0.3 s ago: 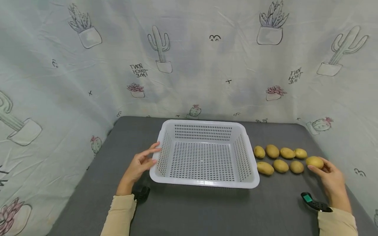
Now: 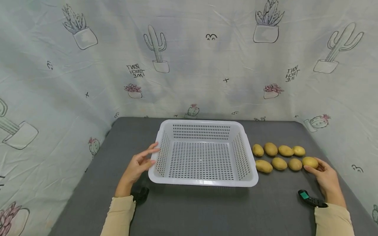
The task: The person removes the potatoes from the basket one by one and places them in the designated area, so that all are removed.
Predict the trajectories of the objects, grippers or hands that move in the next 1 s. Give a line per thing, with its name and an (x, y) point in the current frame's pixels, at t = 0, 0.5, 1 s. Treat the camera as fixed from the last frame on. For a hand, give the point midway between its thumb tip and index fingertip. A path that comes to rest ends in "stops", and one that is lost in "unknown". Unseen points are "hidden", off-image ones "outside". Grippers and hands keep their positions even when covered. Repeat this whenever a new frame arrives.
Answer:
right hand: (307, 161) (311, 161) (319, 160)

